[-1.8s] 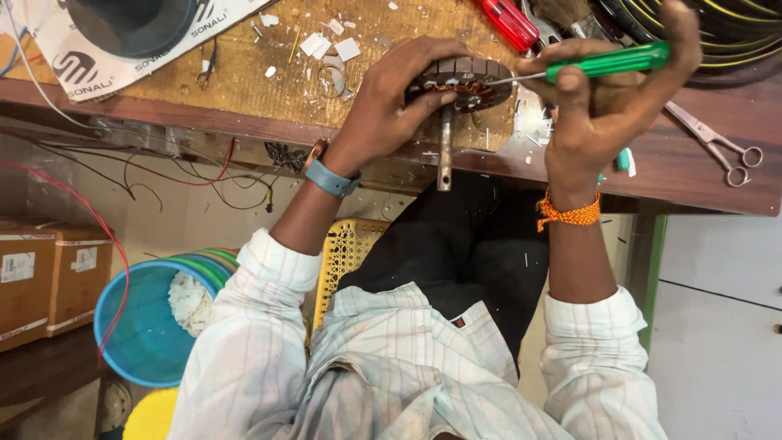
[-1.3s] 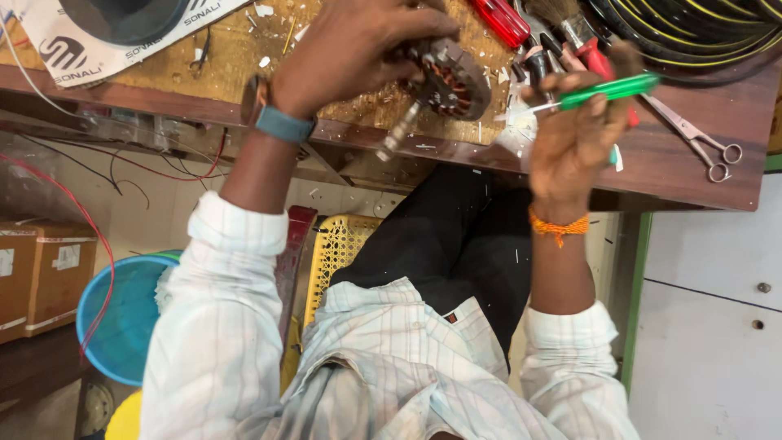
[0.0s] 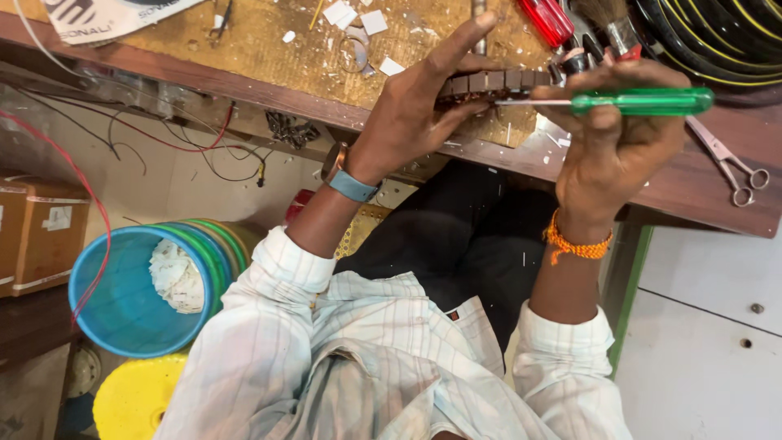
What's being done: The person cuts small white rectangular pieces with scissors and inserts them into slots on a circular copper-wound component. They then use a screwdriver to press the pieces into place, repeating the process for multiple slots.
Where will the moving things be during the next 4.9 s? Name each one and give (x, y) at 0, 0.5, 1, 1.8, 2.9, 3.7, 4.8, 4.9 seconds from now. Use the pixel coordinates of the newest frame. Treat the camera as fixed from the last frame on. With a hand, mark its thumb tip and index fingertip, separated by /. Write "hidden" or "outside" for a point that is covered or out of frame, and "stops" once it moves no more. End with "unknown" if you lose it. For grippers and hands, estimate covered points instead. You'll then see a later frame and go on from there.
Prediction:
circular copper-wound stator with shaft: (486, 88) (483, 89) (492, 69) (486, 82) (484, 90) (489, 89) (501, 81) (504, 81)
green-handled screwdriver: (608, 103) (564, 95) (541, 135) (613, 77) (599, 103) (605, 104) (574, 101) (577, 105)
left hand: (481, 109)/(472, 24) (487, 110)/(495, 42) (489, 90)/(485, 17) (475, 102)/(482, 50) (474, 108)/(488, 59) (474, 107)/(491, 61) (477, 98)/(494, 54) (477, 97)/(494, 53)
right hand: (599, 99)/(622, 64) (537, 95)/(564, 61) (520, 125)/(542, 112) (606, 76)/(615, 56) (602, 98)/(606, 79) (609, 98)/(617, 79) (547, 86)/(562, 78) (547, 83)/(562, 75)

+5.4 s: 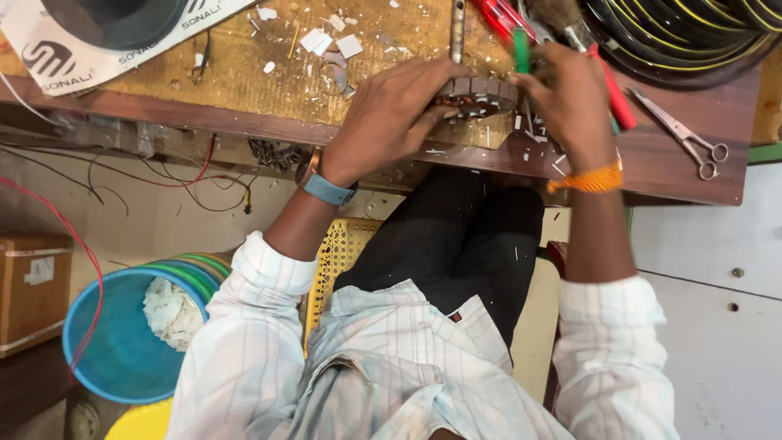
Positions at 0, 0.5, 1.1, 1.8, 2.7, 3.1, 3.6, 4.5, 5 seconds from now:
circular copper-wound stator with shaft: (474, 97) (476, 111) (468, 74) (466, 67) (473, 116) (476, 119) (467, 97) (452, 68) (453, 53)
green-handled screwdriver: (522, 61) (459, 50) (459, 50) (459, 50) (459, 50) (459, 50) (459, 50) hidden hidden
steel scissors: (681, 133) (681, 133) (681, 133) (681, 133) (681, 133) (681, 133) (681, 133) (670, 145) hidden
left hand: (447, 111)/(464, 70) (449, 119)/(468, 83) (451, 93)/(462, 40) (450, 81)/(462, 34) (453, 111)/(472, 93) (453, 117)/(474, 98) (443, 105)/(466, 68) (450, 70)/(454, 12) unknown
right hand: (518, 66)/(528, 49) (489, 134)/(481, 78) (478, 106)/(495, 79) (477, 82)/(479, 74) (468, 132)/(475, 74) (468, 134)/(477, 64) (458, 112)/(467, 59) (667, 176)/(685, 162) unknown

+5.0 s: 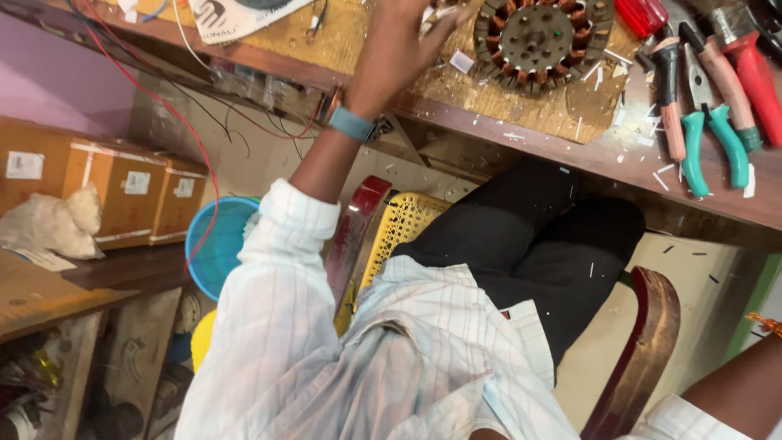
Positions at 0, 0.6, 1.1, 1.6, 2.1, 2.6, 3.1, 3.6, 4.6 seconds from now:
steel scissors: hidden hidden outside (575, 248) (543, 257) (535, 259) (686, 249) (662, 253) (584, 243)
small white insulation paper piece: (462, 61) (461, 57) (519, 143) (572, 221) (555, 222) (544, 218) (561, 223) (562, 237) (571, 219)

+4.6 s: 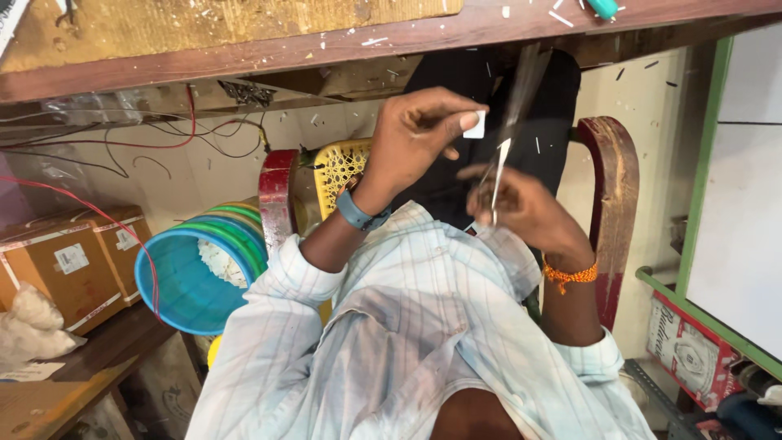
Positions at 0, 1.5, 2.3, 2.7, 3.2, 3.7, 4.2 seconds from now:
steel scissors: (507, 141) (468, 158) (486, 157) (619, 120) (525, 137) (479, 161) (478, 160)
small white insulation paper piece: (474, 123) (452, 110) (451, 107) (493, 135) (475, 129) (455, 115) (450, 113)
left hand: (473, 117)/(480, 108) (449, 96)/(449, 102) (448, 94)/(449, 96) (486, 133)/(483, 122) (464, 128)/(470, 122) (446, 110)/(450, 111) (442, 106)/(446, 107)
right hand: (471, 216)/(462, 175) (463, 234)/(456, 215) (465, 235)/(467, 220) (494, 145)/(523, 118) (484, 214)/(482, 161) (479, 245)/(463, 205) (478, 235)/(472, 212)

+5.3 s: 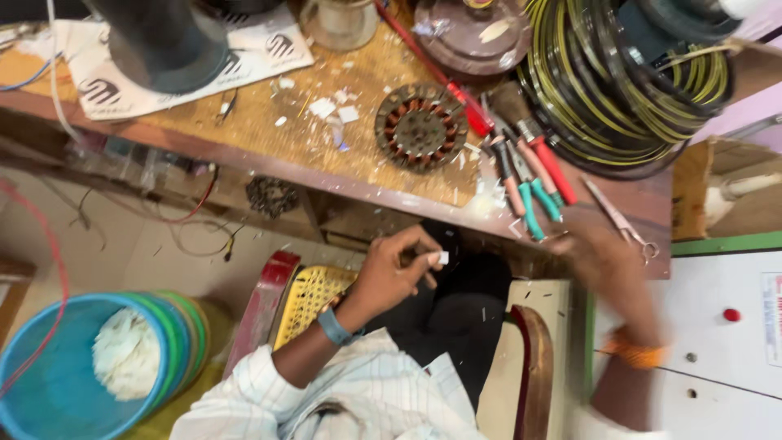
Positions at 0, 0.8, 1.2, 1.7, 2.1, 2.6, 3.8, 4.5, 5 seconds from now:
small white insulation paper piece: (442, 258) (457, 272) (467, 277) (463, 265) (461, 270) (458, 277) hidden (440, 285) (527, 252)
left hand: (433, 257)/(434, 256) (452, 272)/(452, 274) (458, 279)/(460, 273) (463, 268)/(467, 259) (464, 275)/(470, 264) (452, 275)/(450, 276) (425, 272)/(422, 260) (436, 288)/(435, 278) (427, 136)/(412, 106)
right hand: (561, 248)/(559, 218) (464, 278)/(473, 274) (469, 278)/(467, 270) (474, 270)/(470, 265) (476, 270)/(480, 264) (462, 279)/(470, 275) (433, 271)/(443, 267) (450, 283)/(456, 285) (522, 251)/(527, 252)

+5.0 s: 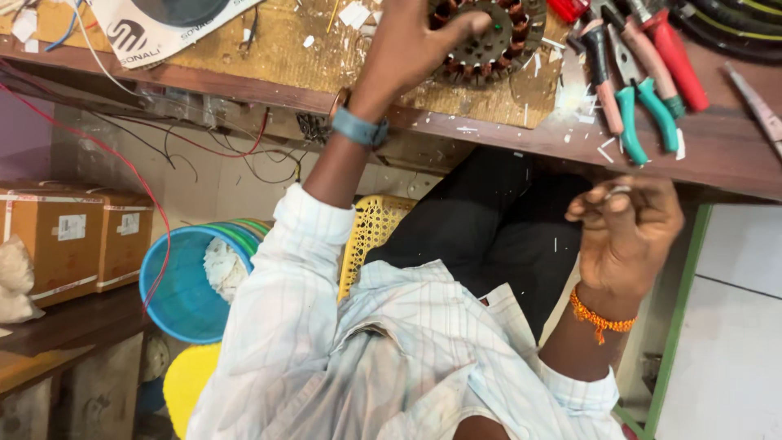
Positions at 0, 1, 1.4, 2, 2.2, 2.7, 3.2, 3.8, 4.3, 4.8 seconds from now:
circular copper-wound stator with shaft: (486, 33) (493, 98) (487, 105) (482, 105) (476, 108) (478, 111) (483, 103) (476, 110) (458, 130) (465, 130)
small white insulation paper piece: (621, 189) (515, 110) (508, 118) (502, 114) (505, 114) (491, 125) (491, 114) (484, 121) (473, 142) (475, 147)
left hand: (489, 24)/outside (485, 122)/(497, 46) (476, 123)/(491, 83) (484, 118)/(497, 81) (486, 136)/(487, 72) (475, 132)/(473, 91) (483, 126)/(477, 68) (475, 134)/(487, 69) (474, 153)/(458, 107) (476, 149)/(460, 115)
right hand: (613, 189)/(621, 188) (521, 104)/(527, 108) (518, 110)/(519, 114) (513, 109)/(514, 110) (514, 110)/(518, 112) (505, 119)/(508, 124) (501, 114)/(499, 116) (483, 123)/(505, 105) (482, 143)/(490, 109) (482, 145)/(494, 120)

